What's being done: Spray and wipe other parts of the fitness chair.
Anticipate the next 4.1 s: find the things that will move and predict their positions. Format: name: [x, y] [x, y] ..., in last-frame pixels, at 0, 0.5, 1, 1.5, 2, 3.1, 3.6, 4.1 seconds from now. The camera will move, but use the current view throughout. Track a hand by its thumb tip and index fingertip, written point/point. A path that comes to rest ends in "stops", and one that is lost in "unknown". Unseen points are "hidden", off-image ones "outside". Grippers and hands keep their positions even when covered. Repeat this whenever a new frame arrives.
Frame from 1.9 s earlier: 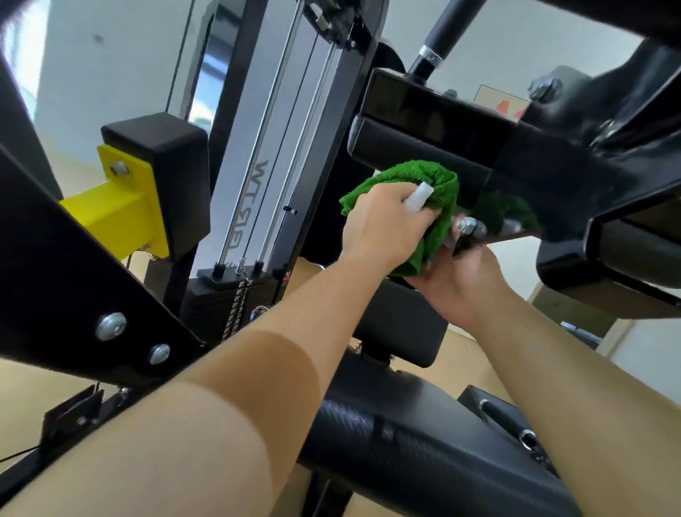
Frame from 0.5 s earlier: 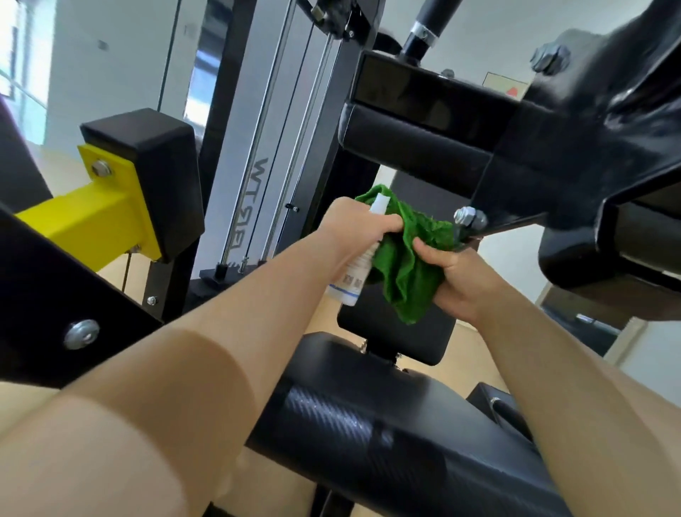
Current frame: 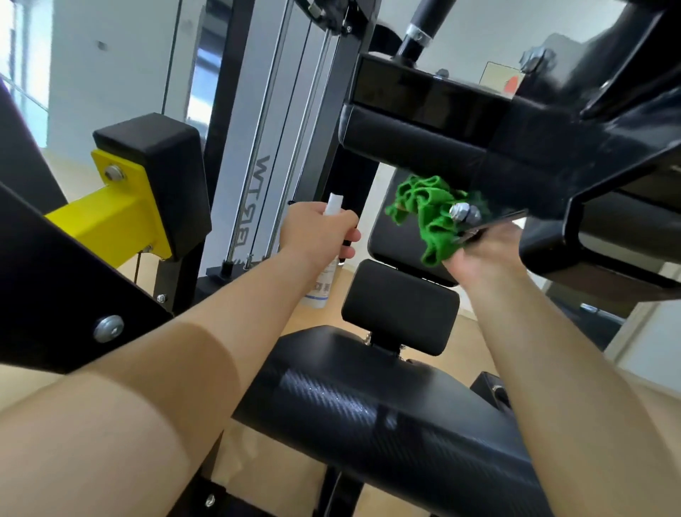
green towel: [426, 224] [442, 202] [456, 218] [609, 214] [641, 376] outside outside [655, 218]
small white spray bottle: [325, 259] [312, 269] [308, 277] [316, 290] [426, 423] hidden hidden hidden
left hand: [348, 218]/[352, 223] [335, 223]/[339, 228] [333, 231]/[337, 237] [350, 239]/[354, 249] [490, 358]/[476, 384] outside outside outside

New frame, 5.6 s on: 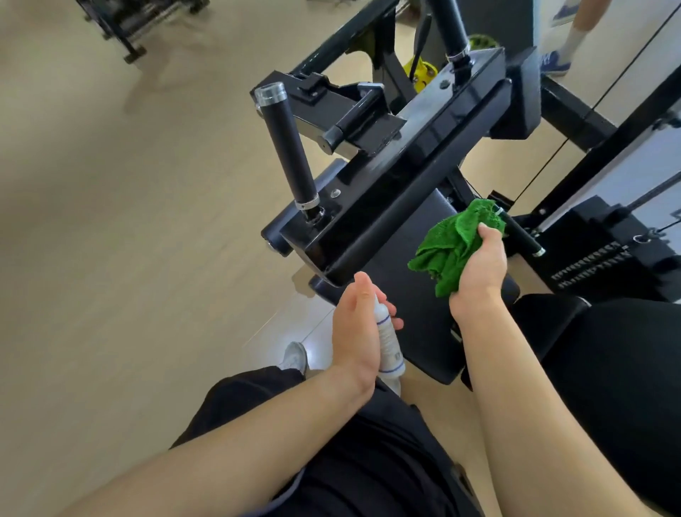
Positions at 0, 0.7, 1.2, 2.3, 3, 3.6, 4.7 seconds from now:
green towel: [453, 245] [439, 270] [472, 267] [427, 163] [422, 211] [537, 217] [498, 94]
small white spray bottle: [386, 336] [375, 336] [411, 294] [295, 259] [405, 179] [482, 190] [426, 142]
left hand: [361, 272]/[386, 307] [362, 285]/[386, 315] [404, 245]/[424, 276] [287, 197]/[309, 244] [413, 102]/[426, 166] [484, 130]/[496, 168] [430, 66]/[445, 114]
right hand: [477, 224]/[466, 222] [460, 253]/[451, 249] [496, 252]/[485, 247] [410, 183]/[429, 158] [361, 236]/[395, 202] [541, 220]/[560, 206] [489, 97]/[500, 88]

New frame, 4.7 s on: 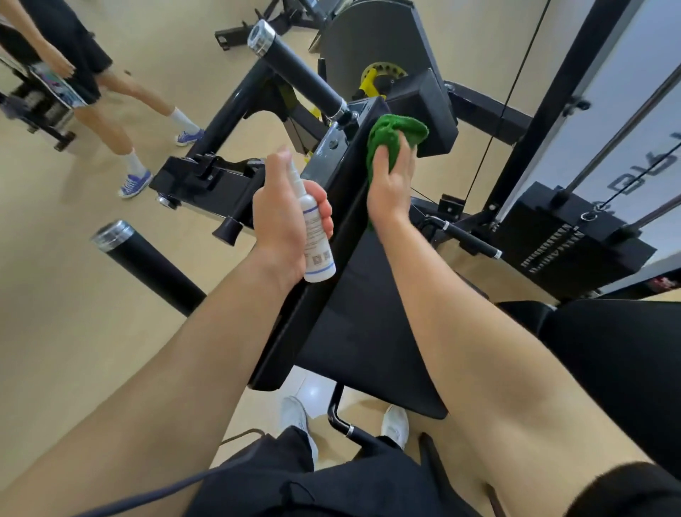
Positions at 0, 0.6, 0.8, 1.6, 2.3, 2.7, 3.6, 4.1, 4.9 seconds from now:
green towel: [392, 141] [386, 147] [345, 248] [288, 433] [238, 460] [239, 371] [258, 388] [277, 400] [482, 311]
small white spray bottle: [313, 229] [296, 262] [304, 262] [159, 484] [166, 458] [128, 446] [146, 446] [142, 466] [420, 292]
left hand: [294, 152]/[321, 200] [281, 182]/[309, 236] [294, 182]/[319, 236] [176, 432]/[178, 491] [178, 416]/[182, 457] [140, 400]/[143, 445] [161, 388]/[155, 445] [156, 406]/[153, 464] [442, 211]/[441, 280]
right hand: [382, 148]/[393, 132] [368, 161]/[380, 143] [316, 273]/[323, 244] [302, 430]/[304, 407] [251, 466]/[256, 451] [234, 369]/[241, 369] [290, 399]/[288, 400] [247, 391]/[245, 384] [540, 285]/[548, 281]

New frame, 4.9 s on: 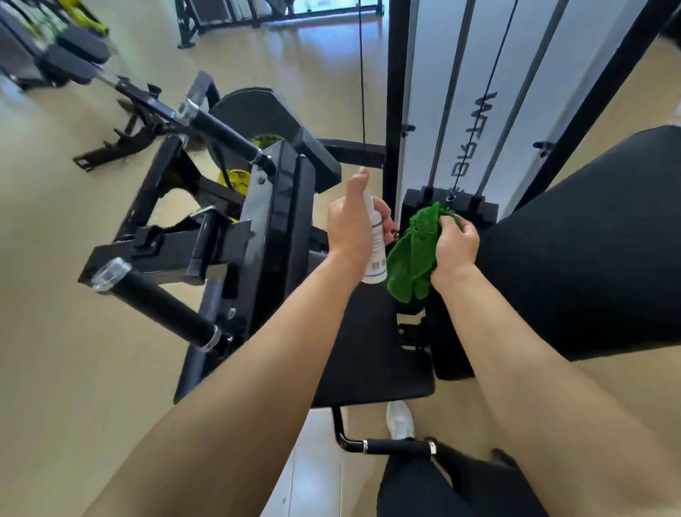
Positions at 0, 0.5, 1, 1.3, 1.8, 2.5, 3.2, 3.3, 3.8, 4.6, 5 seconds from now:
green towel: [416, 254] [391, 184] [388, 168] [380, 166] [359, 163] [349, 173] [367, 179] [355, 166] [289, 154] [307, 164] [286, 158]
small white spray bottle: [372, 237] [366, 171] [355, 151] [351, 153] [329, 161] [318, 177] [333, 142] [331, 121] [270, 118] [263, 128] [265, 138]
left hand: [363, 178]/[383, 220] [334, 134]/[358, 152] [360, 144]/[351, 146] [360, 143]/[349, 146] [336, 145]/[326, 167] [325, 177]/[314, 177] [340, 134]/[331, 138] [339, 111]/[331, 115] [261, 83]/[270, 96] [263, 97]/[267, 109] [264, 111]/[269, 118]
right hand: [440, 218]/[443, 214] [404, 151]/[396, 149] [367, 122]/[355, 151] [342, 125]/[342, 168] [317, 136]/[328, 173] [303, 153]/[316, 186] [356, 164]/[338, 173] [351, 152]/[333, 166] [291, 153]/[285, 164] [308, 166]/[295, 168] [293, 162]/[279, 173]

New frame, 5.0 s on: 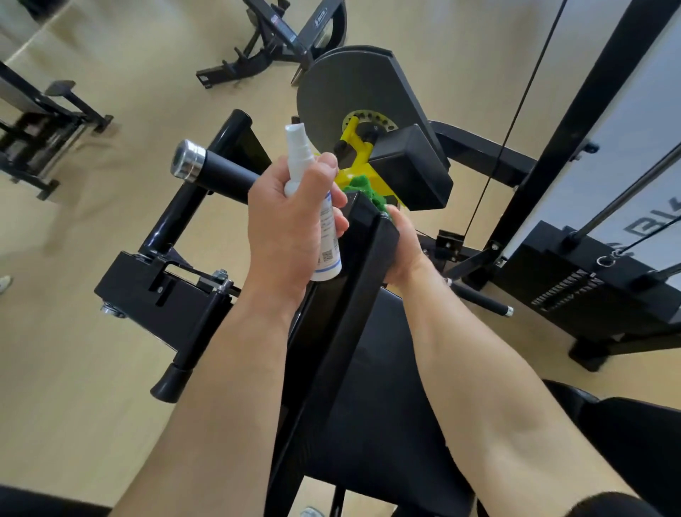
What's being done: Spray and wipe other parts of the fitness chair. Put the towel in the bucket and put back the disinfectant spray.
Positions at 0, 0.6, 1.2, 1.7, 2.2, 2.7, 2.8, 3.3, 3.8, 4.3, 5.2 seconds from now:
green towel: [366, 194] [392, 208] [336, 492] outside outside outside outside outside outside outside hidden
small white spray bottle: [317, 211] [329, 217] [373, 362] outside outside outside outside outside outside outside outside
left hand: [328, 161]/[332, 177] [342, 166]/[343, 183] [396, 305]/[391, 321] outside outside outside outside outside outside outside outside
right hand: [374, 204]/[348, 214] [391, 215]/[363, 217] [333, 432]/[337, 397] outside outside outside outside outside outside outside outside

